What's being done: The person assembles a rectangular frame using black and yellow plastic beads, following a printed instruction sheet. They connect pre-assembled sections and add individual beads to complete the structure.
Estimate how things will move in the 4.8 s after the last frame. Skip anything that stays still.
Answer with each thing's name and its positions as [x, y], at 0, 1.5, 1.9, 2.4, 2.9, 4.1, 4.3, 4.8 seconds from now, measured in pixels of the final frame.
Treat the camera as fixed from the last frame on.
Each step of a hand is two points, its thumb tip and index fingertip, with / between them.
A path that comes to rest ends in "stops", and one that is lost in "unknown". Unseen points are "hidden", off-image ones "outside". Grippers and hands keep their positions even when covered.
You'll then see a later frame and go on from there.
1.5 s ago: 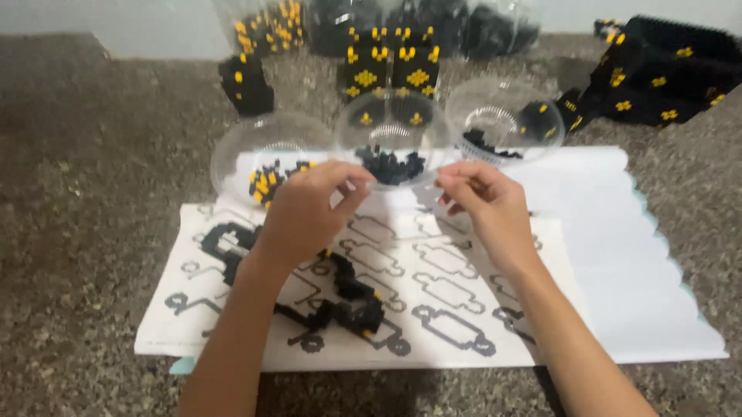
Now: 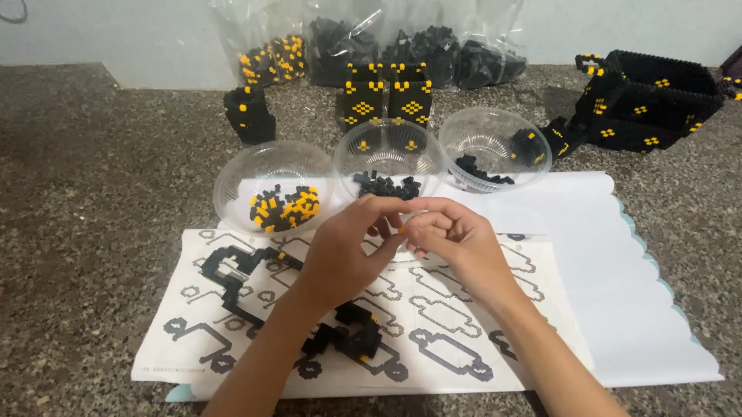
black and yellow bead frame: [290, 301] [341, 280] [437, 248] [483, 211] [466, 219] [446, 212] [441, 211] [435, 211]
single yellow bead: [402, 231] [304, 163] [330, 188] [357, 214] [359, 246] [373, 259] stops
left hand: [405, 237]/[410, 208] [301, 171]/[289, 147] [315, 183]/[307, 163] [354, 227]/[364, 210] [361, 254]/[362, 243] [369, 229]/[367, 182] [359, 227]/[357, 181] [351, 222]/[355, 180]
right hand: [408, 236]/[404, 207] [387, 308]/[377, 234] [527, 259]/[488, 203] [591, 233]/[556, 176] [566, 234]/[529, 180] [547, 226]/[523, 163] [553, 235]/[526, 173] [563, 233]/[517, 180]

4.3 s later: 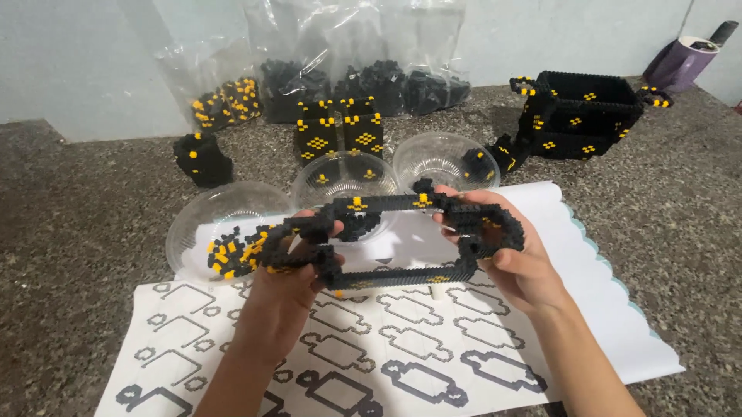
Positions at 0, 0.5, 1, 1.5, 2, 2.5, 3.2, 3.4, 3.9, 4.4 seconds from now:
left hand: [313, 267]/[309, 219] [304, 262]/[307, 218] [305, 261]/[311, 221] [308, 264]/[315, 224] [313, 265]/[320, 227] [315, 267]/[322, 230] [322, 272]/[325, 234] [322, 274]/[326, 234] [327, 274]/[323, 224] [325, 278]/[321, 223]
right hand: [493, 258]/[466, 198] [501, 255]/[459, 205] [541, 239]/[454, 201] [539, 239]/[454, 207] [535, 227]/[452, 205] [535, 225]/[450, 202] [530, 217]/[452, 200] [527, 216]/[451, 201] [519, 226]/[458, 190] [510, 234]/[462, 191]

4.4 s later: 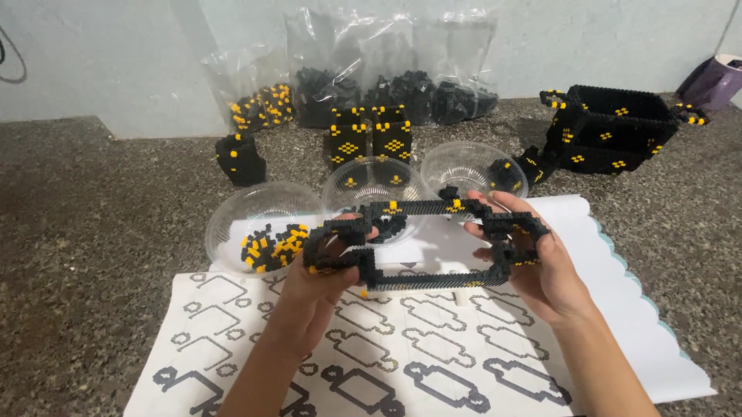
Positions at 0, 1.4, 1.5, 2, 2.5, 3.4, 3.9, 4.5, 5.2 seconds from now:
black and yellow bead frame: [427, 244] [416, 243] [412, 245] [407, 244] [405, 239] [397, 233] [386, 228] [384, 226] [391, 228]
left hand: [358, 274]/[354, 222] [349, 259]/[346, 211] [345, 256]/[348, 229] [339, 245]/[333, 242] [336, 241]/[329, 245] [330, 235]/[335, 206] [320, 230]/[329, 207] [320, 229]/[321, 203] [315, 229]/[344, 208]
right hand: [544, 239]/[495, 197] [512, 254]/[480, 204] [500, 260]/[476, 209] [524, 229]/[478, 219] [559, 230]/[487, 217] [495, 272]/[477, 199] [497, 265]/[488, 199] [469, 280]/[469, 214] [445, 291]/[442, 232]

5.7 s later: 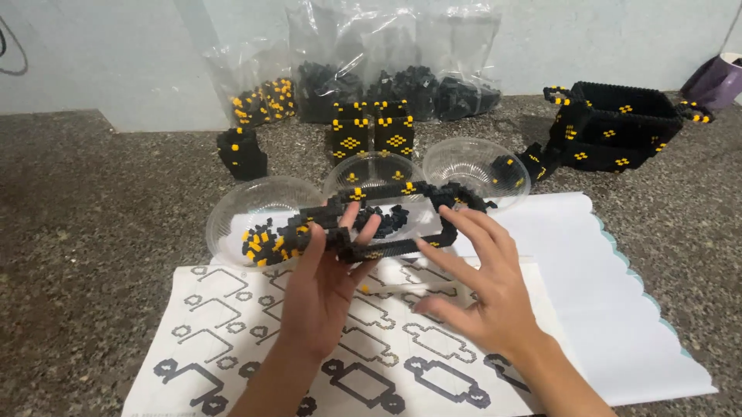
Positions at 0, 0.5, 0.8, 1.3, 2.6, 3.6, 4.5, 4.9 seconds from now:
black and yellow bead frame: [391, 221] [404, 227] [411, 230] [431, 242] [440, 252] [469, 231] stops
small white plastic tool: [427, 287] [427, 287] [427, 287] [427, 287] [427, 287] [427, 287] [388, 313] [389, 315]
left hand: [317, 227]/[344, 206] [344, 241]/[343, 240] [353, 244]/[366, 236] [367, 254]/[357, 248] [376, 254]/[393, 235] [393, 297]/[398, 277] [372, 292]/[390, 273] [406, 295]/[435, 266]
right hand: [413, 299]/[418, 245] [385, 322]/[396, 256] [377, 328]/[387, 261] [496, 233]/[503, 207] [509, 216]/[489, 225] [548, 204]/[525, 210] stops

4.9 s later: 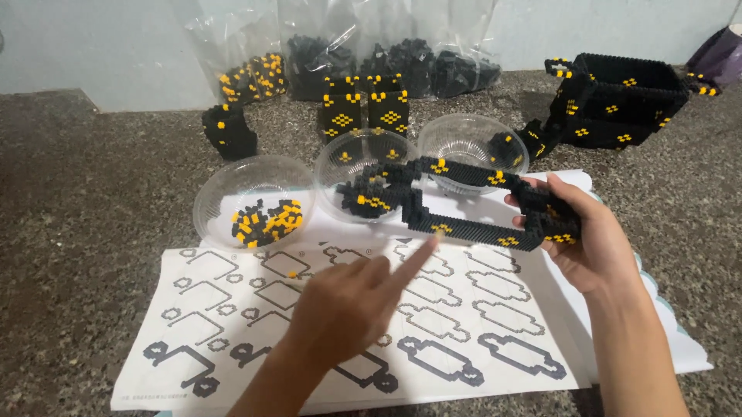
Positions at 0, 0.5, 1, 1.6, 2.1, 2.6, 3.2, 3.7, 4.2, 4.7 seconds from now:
black and yellow bead frame: [466, 204] [466, 207] [464, 210] [469, 213] [473, 220] stops
left hand: [398, 274]/[427, 243] [378, 268]/[416, 228] [383, 253]/[394, 212] [370, 236]/[367, 197] [377, 247]/[379, 223] [382, 252]/[378, 234] [382, 255]/[379, 237] [384, 255]/[381, 238] [385, 254]/[382, 240] [382, 253]/[378, 234]
right hand: [549, 180]/[528, 186] [548, 180]/[528, 187] [544, 179]/[524, 189] [547, 182]/[526, 190] [557, 184]/[534, 184] [558, 183]/[535, 183] [559, 184]/[537, 184] [563, 186]/[540, 185] stops

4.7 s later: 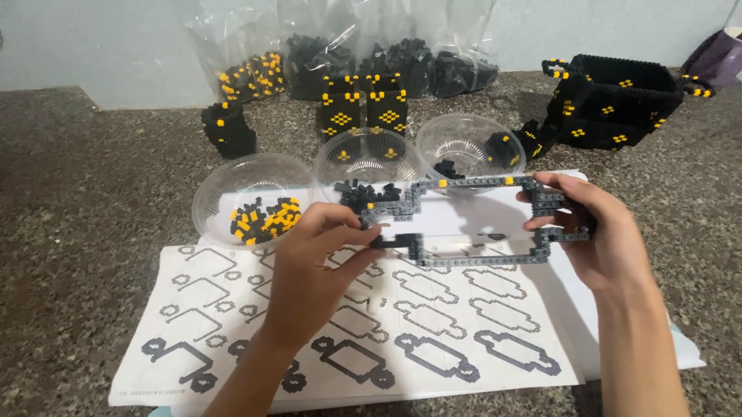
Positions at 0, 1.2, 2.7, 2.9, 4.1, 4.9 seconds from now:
black and yellow bead frame: [475, 221] [467, 217] [474, 227] [469, 228] [454, 211] [458, 212]
left hand: [381, 249]/[377, 231] [369, 237]/[367, 216] [380, 255]/[370, 197] [378, 255]/[371, 197] [367, 238]/[348, 195] [372, 239]/[350, 195]
right hand: [564, 183]/[542, 183] [570, 182]/[544, 183] [565, 194]/[539, 184] [557, 197]/[533, 185] [547, 177]/[515, 164] [553, 175]/[518, 167]

